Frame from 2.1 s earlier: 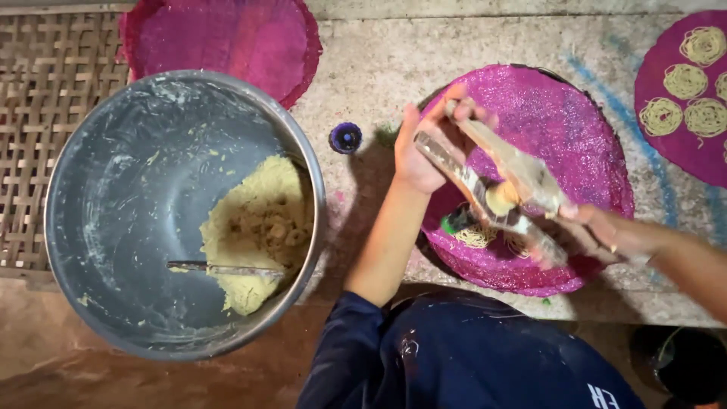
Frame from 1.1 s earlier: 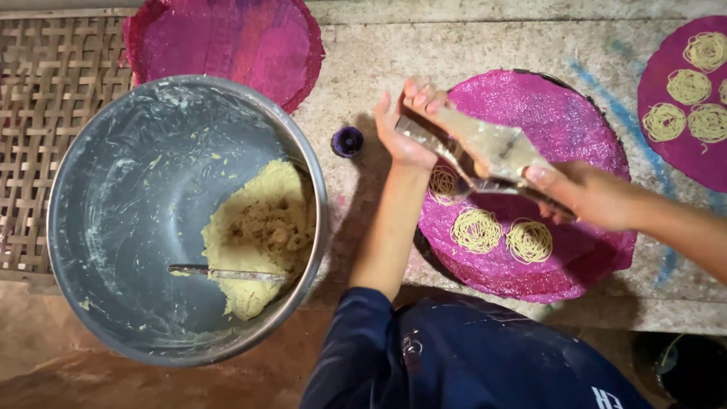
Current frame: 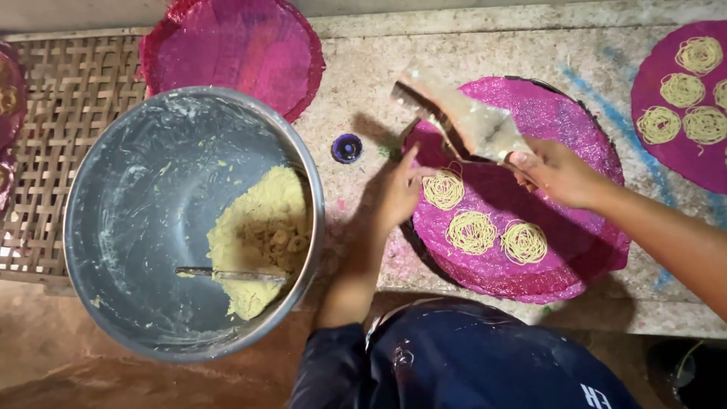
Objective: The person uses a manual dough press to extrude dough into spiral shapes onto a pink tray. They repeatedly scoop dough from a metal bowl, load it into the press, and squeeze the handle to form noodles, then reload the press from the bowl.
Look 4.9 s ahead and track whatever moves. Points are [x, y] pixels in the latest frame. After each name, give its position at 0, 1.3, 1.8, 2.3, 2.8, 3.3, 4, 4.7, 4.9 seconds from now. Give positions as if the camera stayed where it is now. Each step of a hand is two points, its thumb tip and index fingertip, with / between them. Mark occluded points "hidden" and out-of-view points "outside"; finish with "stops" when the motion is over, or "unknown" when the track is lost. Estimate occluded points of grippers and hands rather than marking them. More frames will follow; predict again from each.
wooden dough press: [477, 132] [575, 135] [484, 127] [464, 110] [466, 107] [479, 84] [526, 59] [428, 396] [348, 378]
left hand: [415, 175]/[417, 153] [417, 173]/[429, 162] [384, 63]/[415, 75] [372, 49]/[400, 63] [373, 44]/[399, 57] [396, 42]/[427, 40] [417, 150]/[414, 106] [375, 322]/[374, 280] [307, 385]/[311, 342]
right hand: [517, 154]/[513, 166] [630, 171]/[574, 181] [526, 134]/[533, 176] [506, 118]/[509, 147] [506, 114]/[516, 149] [519, 96]/[516, 98] [552, 103]/[544, 111] outside/[490, 382] [413, 397]/[404, 369]

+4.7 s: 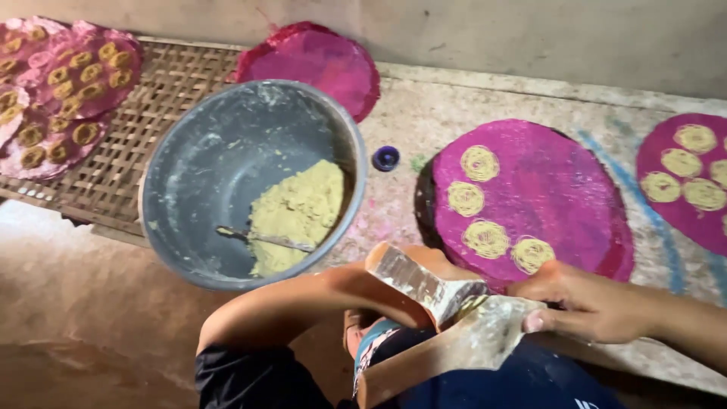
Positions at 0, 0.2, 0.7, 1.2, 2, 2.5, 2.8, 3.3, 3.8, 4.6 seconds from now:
wooden dough press: [468, 318] [404, 283] [300, 197] [214, 190] [215, 187] [244, 190] [265, 190] [274, 180] [266, 184] [184, 142]
metal knife: [266, 239] [266, 239] hidden hidden hidden [342, 200] [315, 192] [316, 185] [310, 191] [296, 216]
left hand: [433, 248]/[439, 215] [370, 280]/[380, 249] [253, 223]/[277, 218] [233, 202]/[217, 175] [233, 193]/[216, 168] [259, 212]/[234, 160] [282, 213]/[273, 172] [286, 205]/[279, 168] [274, 204]/[262, 161] [212, 173]/[202, 151]
right hand: [528, 320]/[522, 324] [463, 294]/[449, 294] [352, 144]/[322, 140] [290, 248]/[300, 242] [319, 257]/[326, 253] [344, 198]/[343, 198] [297, 202]/[295, 191] [301, 190]/[298, 184] [301, 190]/[288, 178] [303, 223]/[297, 199]

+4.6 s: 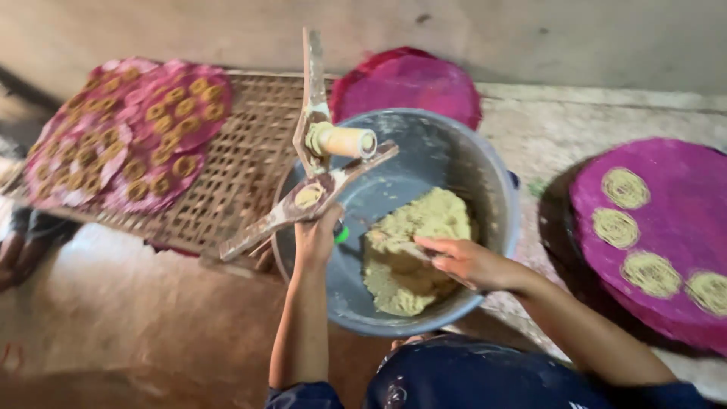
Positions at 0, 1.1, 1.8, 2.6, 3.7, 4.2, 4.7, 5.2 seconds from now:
wooden dough press: [315, 180] outside [719, 236] [717, 222] [701, 214] outside outside outside
metal knife: [400, 244] [383, 256] stops
left hand: [343, 209]/[330, 187] outside [622, 164]/[644, 166] [612, 155]/[630, 158] [619, 240]/[624, 217] [646, 278]/[623, 263] [635, 248]/[630, 242] [685, 204]/[673, 202]
right hand: [439, 258]/[423, 231] outside outside outside outside outside outside outside

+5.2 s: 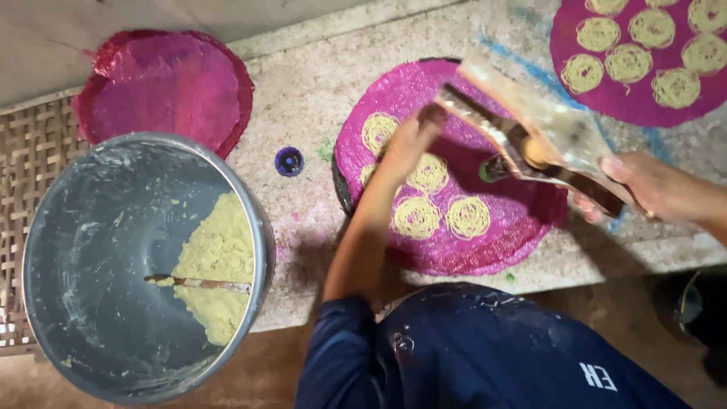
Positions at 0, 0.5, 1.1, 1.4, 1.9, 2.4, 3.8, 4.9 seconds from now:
wooden dough press: [540, 142] [592, 113] [479, 149] [460, 144] [446, 131] [445, 127] [501, 55] [553, 203]
spiral of dough noodles: [428, 173] [402, 169] hidden hidden hidden hidden hidden hidden
left hand: [435, 118]/[442, 107] [391, 177]/[394, 162] [323, 133]/[368, 92] [351, 99]/[375, 105] [338, 92]/[363, 96] [335, 86]/[360, 90] [462, 122]/[444, 57] outside
right hand: [599, 159]/[578, 195] [640, 148]/[577, 154] [544, 154]/[527, 180] [506, 147]/[524, 186] [487, 135]/[507, 165] [488, 131]/[516, 166] [561, 91]/[548, 130] [581, 245]/[533, 319]

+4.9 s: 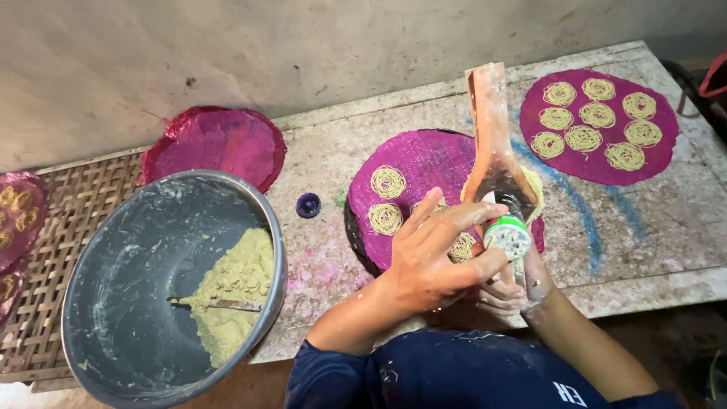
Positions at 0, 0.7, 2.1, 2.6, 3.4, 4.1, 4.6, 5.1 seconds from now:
wooden dough press: [500, 187] [494, 189] [473, 234] [462, 287] [448, 238] [387, 200] [318, 251] [287, 272]
spiral of dough noodles: [427, 209] [427, 209] [427, 209] [427, 209] [427, 209] [435, 214] [440, 217] [414, 216]
left hand: [496, 267]/[506, 255] [490, 266]/[497, 247] [464, 262]/[471, 226] [404, 242]/[415, 224] [436, 274]/[444, 259] [394, 237]/[398, 238] [340, 271]/[343, 254] [305, 285]/[299, 267]
right hand: [525, 221]/[498, 275] [516, 231]/[495, 278] [521, 270]/[516, 241] [540, 317]/[524, 289] [543, 248]/[536, 254] [487, 184]/[477, 164] [447, 218]/[442, 209] [432, 218]/[420, 207]

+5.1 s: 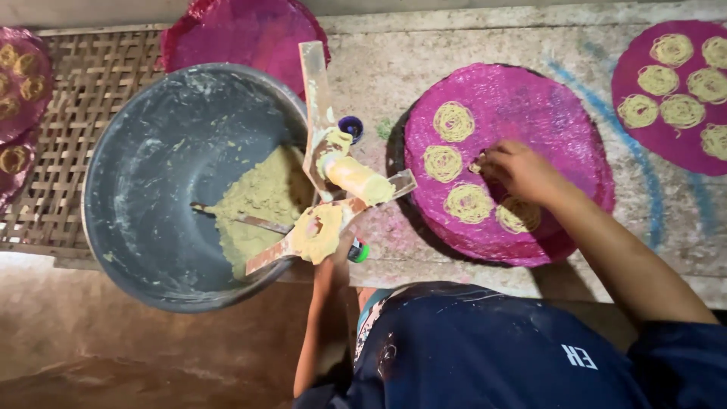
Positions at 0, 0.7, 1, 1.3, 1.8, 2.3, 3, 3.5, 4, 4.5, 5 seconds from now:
wooden dough press: [329, 210] [236, 192] [224, 164] [188, 153] [203, 151] [206, 154] [216, 155] [227, 150] [198, 145] [207, 148] [211, 148]
metal knife: [243, 218] [243, 218] [246, 197] [250, 173] [254, 142] [266, 141] [263, 146] [230, 162] [251, 162] [281, 180] [284, 90]
spiral of dough noodles: [477, 166] [338, 147] hidden hidden hidden hidden hidden hidden hidden hidden hidden
left hand: [348, 227]/[344, 206] [247, 199]/[204, 152] [238, 169]/[205, 128] [207, 158]/[169, 133] [212, 160]/[170, 128] [224, 163]/[159, 124] [237, 158]/[171, 124] [244, 164]/[188, 122] [224, 157]/[184, 126] [218, 153]/[156, 119] [233, 167]/[198, 121]
right hand: [498, 173]/[487, 157] [370, 166]/[361, 141] [246, 184]/[228, 168] [307, 214]/[296, 203] [307, 173]/[290, 152] [307, 169]/[290, 147] [297, 140]/[300, 138] [267, 172]/[255, 159] [307, 181]/[276, 160] [306, 188]/[297, 172] [333, 110]/[317, 92]

